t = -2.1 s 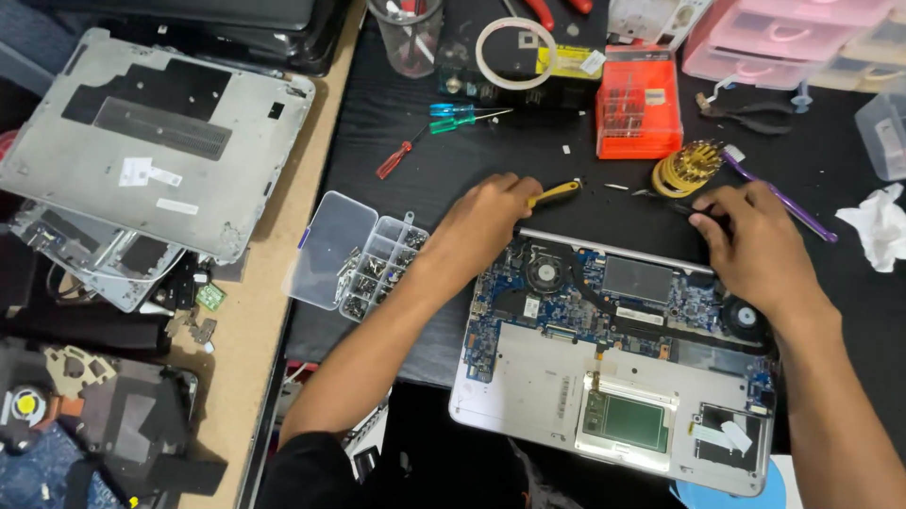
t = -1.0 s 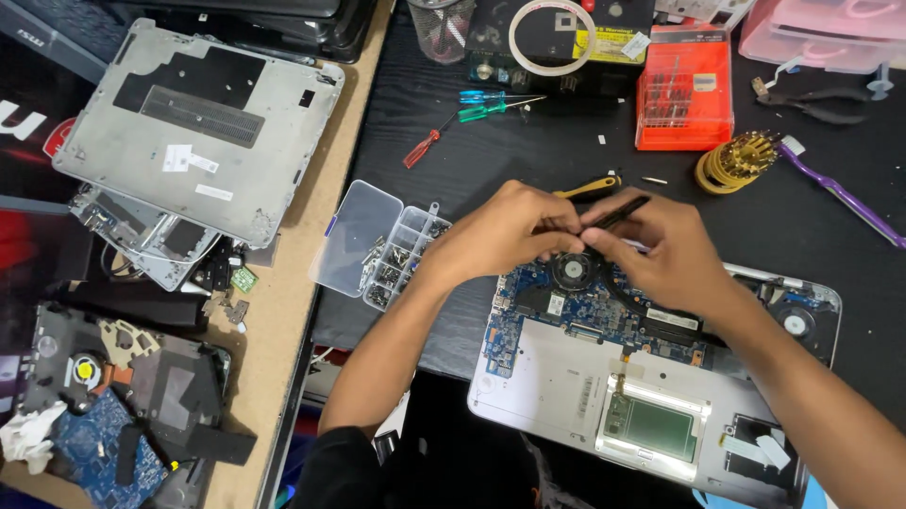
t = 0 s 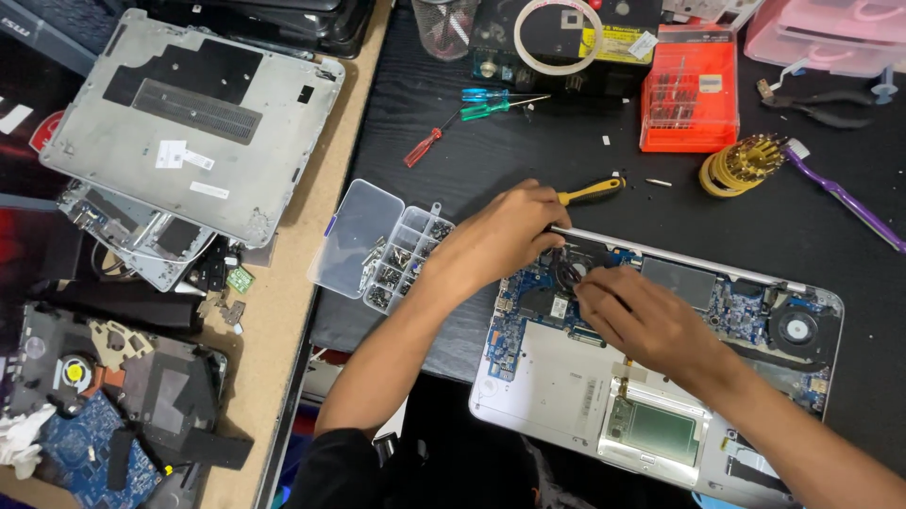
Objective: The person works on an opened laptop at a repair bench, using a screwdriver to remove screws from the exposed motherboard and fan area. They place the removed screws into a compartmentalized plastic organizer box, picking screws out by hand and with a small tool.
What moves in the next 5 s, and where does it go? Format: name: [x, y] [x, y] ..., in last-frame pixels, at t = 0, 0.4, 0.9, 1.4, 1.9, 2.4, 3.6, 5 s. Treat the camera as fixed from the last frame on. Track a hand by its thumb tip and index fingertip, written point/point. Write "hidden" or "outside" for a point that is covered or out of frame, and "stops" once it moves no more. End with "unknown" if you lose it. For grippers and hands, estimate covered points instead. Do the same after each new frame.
right hand: [574, 299]/[578, 298] [574, 298]/[575, 294] [581, 301]/[580, 295] [580, 299]/[580, 297] [584, 299]/[590, 302] [582, 304]/[594, 303] stops

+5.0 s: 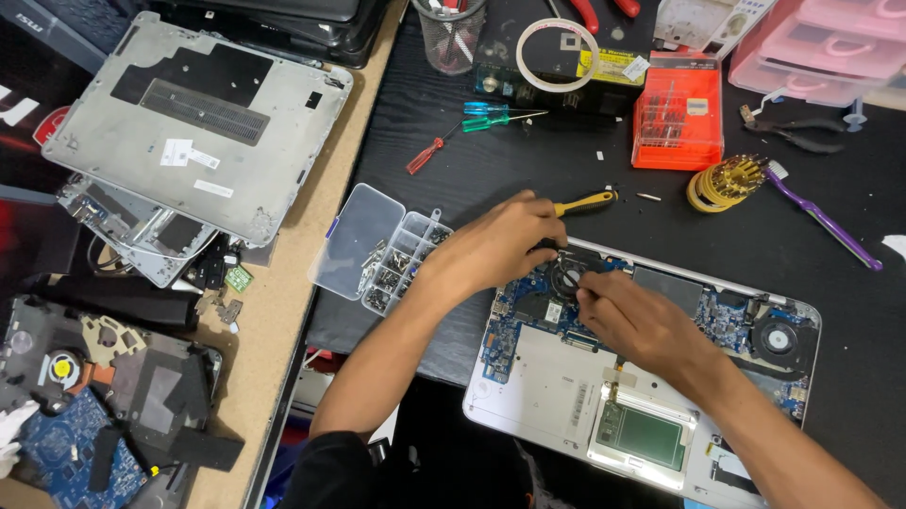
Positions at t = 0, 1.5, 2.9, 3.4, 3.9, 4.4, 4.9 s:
black tweezers: [580, 287] [732, 254] stops
left hand: [553, 258]/[559, 243] [560, 248]/[561, 241] [544, 236]/[544, 237] [541, 260]/[548, 257] [550, 249]/[555, 247] [550, 245]/[557, 245] [540, 255]/[554, 245]
right hand: [583, 299]/[593, 310] [708, 233]/[706, 234] stops

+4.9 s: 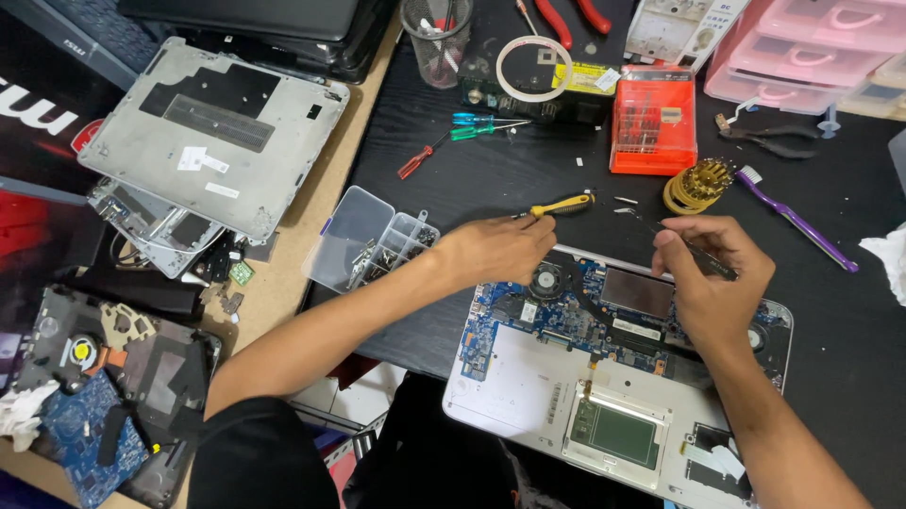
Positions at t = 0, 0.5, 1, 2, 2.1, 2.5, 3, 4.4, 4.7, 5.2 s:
black tweezers: [697, 250] [674, 244] [644, 240] stops
clear plastic screw organizer box: [371, 249] [371, 249] [371, 249] [371, 249] [371, 249] [371, 249] [374, 248] [564, 230] [536, 220] [478, 162]
left hand: [523, 255]/[536, 246] [469, 226]/[463, 223] [510, 254]/[508, 234] [418, 242]/[423, 231] [351, 234]/[336, 221] [336, 247]/[315, 247] [314, 239]/[327, 244] [549, 166]/[544, 168] [522, 156]/[515, 160] [438, 101]/[435, 118]
right hand: [665, 226]/[666, 228] [652, 248]/[662, 238] [628, 250]/[630, 239] [541, 226]/[540, 218] [533, 209]/[531, 202] [420, 239]/[424, 236] [465, 221]/[456, 214] [616, 296]/[629, 266] [646, 256]/[637, 252] [590, 220]/[578, 200]

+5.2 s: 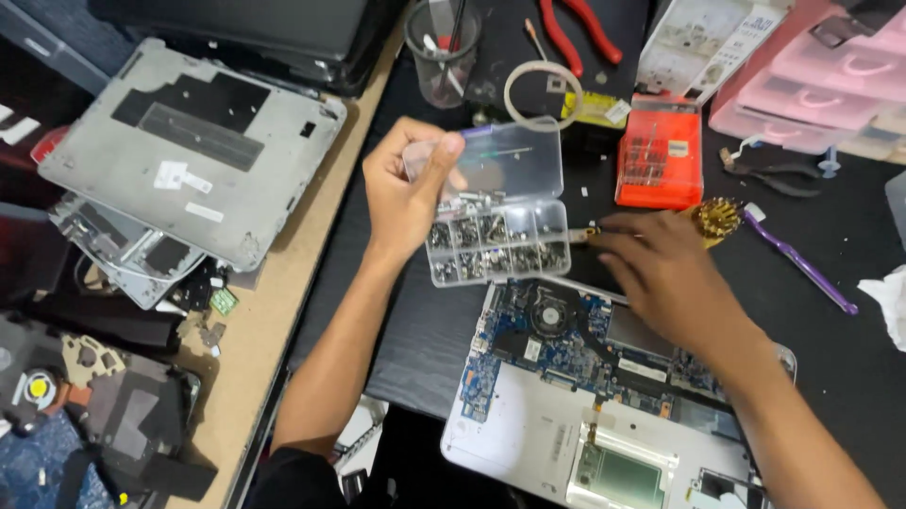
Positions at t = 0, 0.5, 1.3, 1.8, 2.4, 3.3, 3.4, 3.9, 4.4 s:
black tweezers: [650, 278] [650, 278] [650, 278] [658, 281] [666, 282] [667, 342] [662, 352] [629, 356] [622, 366]
clear plastic screw organizer box: [494, 202] [512, 223] [528, 251] [524, 248] [525, 262] [548, 288] [556, 293] [567, 304] [572, 308]
left hand: [456, 139]/[449, 155] [478, 169]/[470, 179] [508, 192]/[496, 204] [503, 188]/[491, 199] [508, 193]/[496, 206] [543, 225]/[533, 231] [550, 234]/[542, 238] [567, 247]/[554, 255] [568, 248]/[559, 255]
right hand: [603, 259]/[591, 238] [627, 265]/[626, 260] [635, 283]/[633, 278] [648, 286]/[656, 276] [658, 286]/[659, 270] [617, 346]/[635, 319] [615, 351]/[628, 330] [598, 355]/[590, 337] [592, 361]/[587, 345]

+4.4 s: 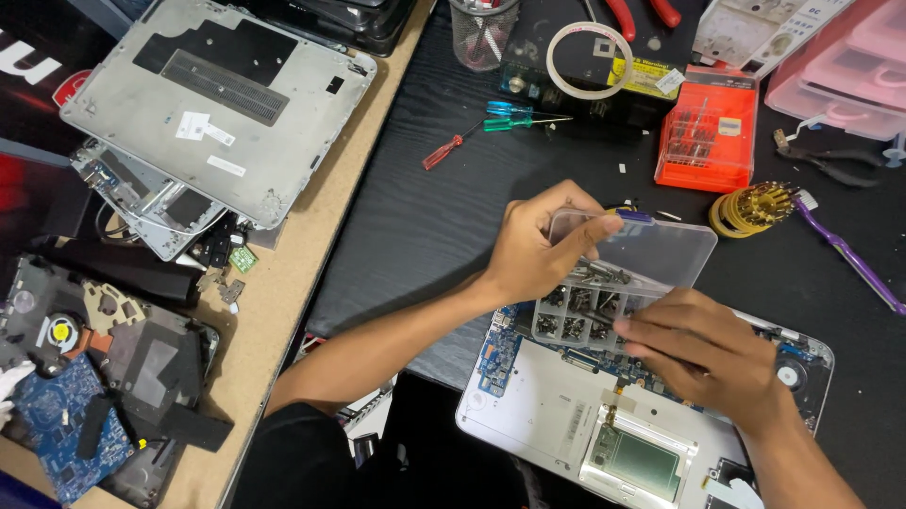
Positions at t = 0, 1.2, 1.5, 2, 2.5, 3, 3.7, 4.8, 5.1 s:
black tweezers: [660, 351] [651, 345] [657, 344] [656, 343] [672, 345] [669, 344] [666, 340] [675, 337] [666, 335]
right hand: [626, 344]/[624, 327] [619, 341]/[615, 324] [618, 339]/[619, 323] [620, 338]/[617, 321] [637, 339]/[626, 324] [638, 343]/[625, 326] [635, 329]/[620, 320] [643, 335]/[631, 321] [633, 329]/[622, 320]

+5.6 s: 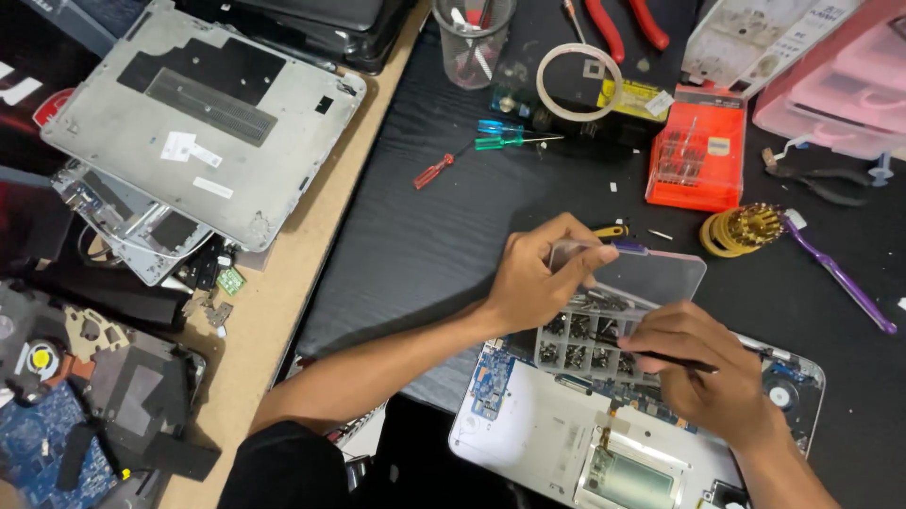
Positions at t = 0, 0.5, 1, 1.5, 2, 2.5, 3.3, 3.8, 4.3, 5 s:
black tweezers: [671, 359] [667, 352] [662, 361] [665, 382] [662, 381] [650, 375] [658, 378] [658, 382] [656, 376] [660, 375]
right hand: [640, 348]/[627, 343] [659, 338]/[652, 362] [635, 357]/[620, 346] [636, 377]/[626, 358] [630, 375]/[620, 357] [625, 370]/[610, 355] [633, 372]/[619, 359] [627, 378]/[616, 359] [624, 368]/[613, 357] [634, 368]/[619, 356]

